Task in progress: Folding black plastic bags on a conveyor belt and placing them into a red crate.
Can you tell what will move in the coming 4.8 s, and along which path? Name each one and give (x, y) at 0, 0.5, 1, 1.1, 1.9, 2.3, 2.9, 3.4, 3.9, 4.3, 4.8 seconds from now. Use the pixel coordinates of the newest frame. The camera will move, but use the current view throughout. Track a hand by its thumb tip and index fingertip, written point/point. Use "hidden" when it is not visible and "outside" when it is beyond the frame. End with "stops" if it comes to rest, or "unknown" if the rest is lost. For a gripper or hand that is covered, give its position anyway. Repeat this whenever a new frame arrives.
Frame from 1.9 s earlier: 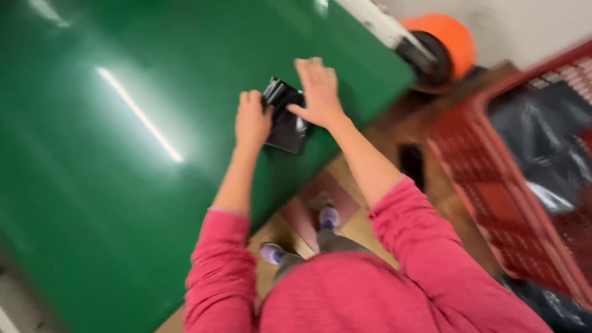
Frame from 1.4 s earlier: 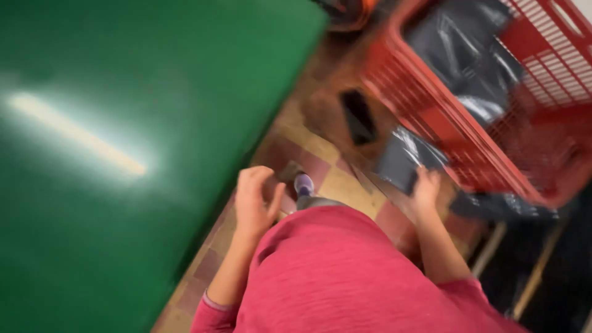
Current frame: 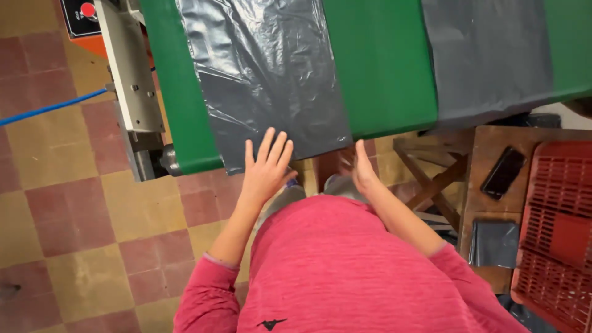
black plastic bag: (268, 74) (269, 83) (284, 83) (286, 81) (276, 21) (277, 32) (271, 56) (312, 76) (329, 53) stops
black plastic bag: (487, 56) (487, 56) (487, 56) (487, 56) (487, 56) (487, 56) (487, 56) (487, 56) (487, 56) (475, 13) (502, 34)
left hand: (295, 176)/(288, 142) (288, 176)/(289, 173) (259, 203)/(259, 188) (252, 202)/(255, 186) outside outside/(233, 12) (229, 82)/(213, 50) (288, 56)/(291, 70) (336, 38)/(315, 17) (447, 125)/(473, 116) (482, 101)/(505, 86)
right hand: (359, 142)/(345, 143) (358, 139)/(334, 141) (360, 165)/(362, 142) (368, 156)/(366, 144) outside outside (314, 76)/(302, 54) (317, 109)/(310, 107) (381, 124)/(367, 127) (445, 138)/(447, 123) (552, 96)/(588, 69)

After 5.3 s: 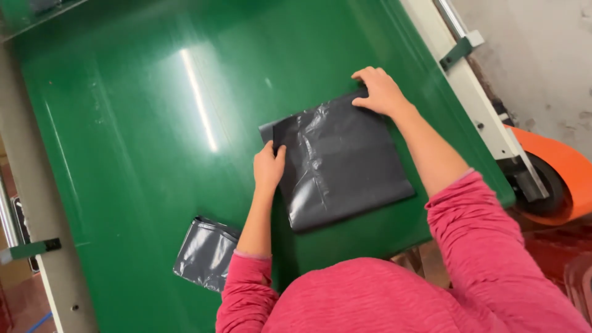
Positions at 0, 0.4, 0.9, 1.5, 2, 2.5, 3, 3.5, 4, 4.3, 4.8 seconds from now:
black plastic bag: (340, 159) (336, 163) (335, 191) (356, 201) (373, 190) (314, 244) (167, 288) (295, 330) outside outside outside
left hand: (284, 144)/(278, 144) (286, 165)/(287, 158) (288, 207)/(271, 186) (335, 246)/(327, 242) (357, 181)/(338, 169) (289, 256)/(272, 245) (157, 270)/(126, 262) outside outside outside outside
right hand: (355, 99)/(356, 79) (345, 117)/(346, 107) (381, 204)/(377, 197) (343, 251)/(333, 234) (392, 199)/(383, 192) (335, 235)/(338, 215) (188, 288)/(196, 263) (316, 311)/(326, 293) outside outside (334, 309)/(329, 292)

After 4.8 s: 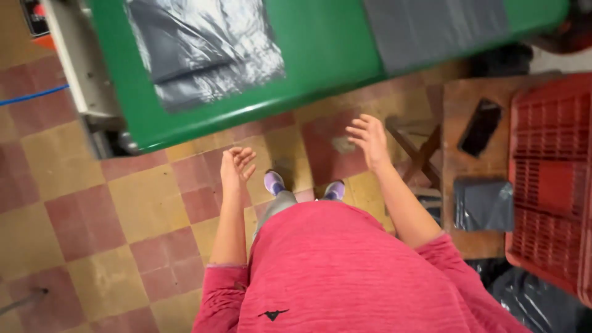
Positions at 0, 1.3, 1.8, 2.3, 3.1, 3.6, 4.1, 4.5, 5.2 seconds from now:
black plastic bag: (205, 46) (216, 43) (224, 3) (223, 3) (212, 21) (255, 39) (254, 27) stops
black plastic bag: (437, 30) (437, 30) (437, 30) (437, 30) (437, 30) (437, 30) (437, 30) (396, 2) outside
left hand: (232, 153)/(241, 152) (196, 147)/(194, 132) outside outside (178, 67)/(155, 41) (222, 25)/(225, 50) (244, 14)/(225, 9) (388, 83)/(416, 69) outside
right hand: (373, 124)/(365, 118) (304, 101)/(301, 99) outside outside (257, 36)/(247, 22) (262, 68)/(257, 57) (322, 84)/(312, 89) (416, 101)/(410, 96) outside

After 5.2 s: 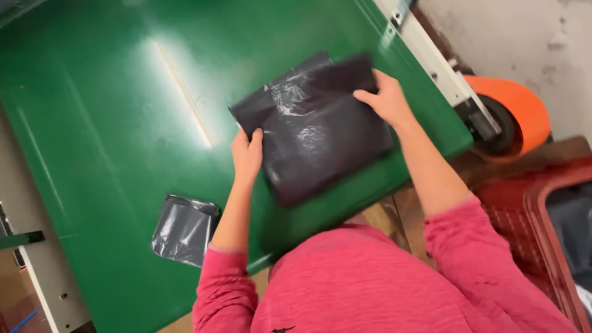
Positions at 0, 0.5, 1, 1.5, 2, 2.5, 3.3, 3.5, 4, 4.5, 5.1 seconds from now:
black plastic bag: (314, 130) (312, 131) (316, 150) (325, 154) (351, 146) (300, 192) (201, 233) (255, 258) (487, 332) (476, 316) (476, 316)
left hand: (259, 130)/(259, 126) (269, 121)/(251, 114) (243, 161)/(266, 152) (311, 197)/(304, 195) (332, 138)/(317, 140) (262, 216)/(248, 211) (185, 232)/(174, 226) (238, 277)/(234, 269) (366, 326)/(369, 310) (334, 323)/(332, 304) (205, 316)/(179, 303)
right hand: (358, 97)/(363, 82) (307, 78)/(302, 60) (358, 146)/(350, 143) (323, 199)/(310, 185) (366, 160)/(357, 150) (304, 198)/(304, 179) (203, 242)/(199, 207) (271, 266)/(264, 242) outside outside (240, 304)/(229, 290)

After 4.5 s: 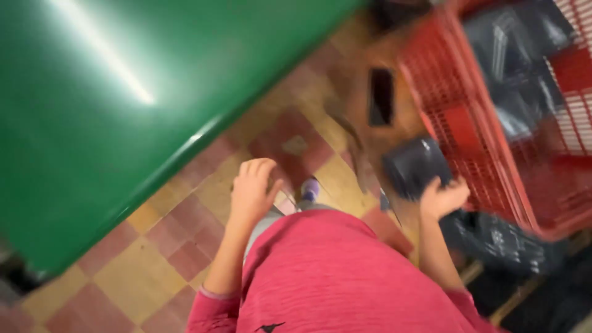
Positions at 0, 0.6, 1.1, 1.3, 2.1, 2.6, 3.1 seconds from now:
black plastic bag: hidden outside (18, 165) outside (42, 103) (32, 100) (19, 131)
left hand: (278, 182)/(271, 164) (144, 214)/(106, 202) (113, 232)/(74, 214) (93, 250)/(84, 239) outside outside outside/(5, 158)
right hand: (432, 179)/(448, 177) (179, 192)/(157, 173) (148, 194)/(110, 177) (144, 193)/(127, 194) outside (3, 41)/outside (58, 112)/(46, 112)

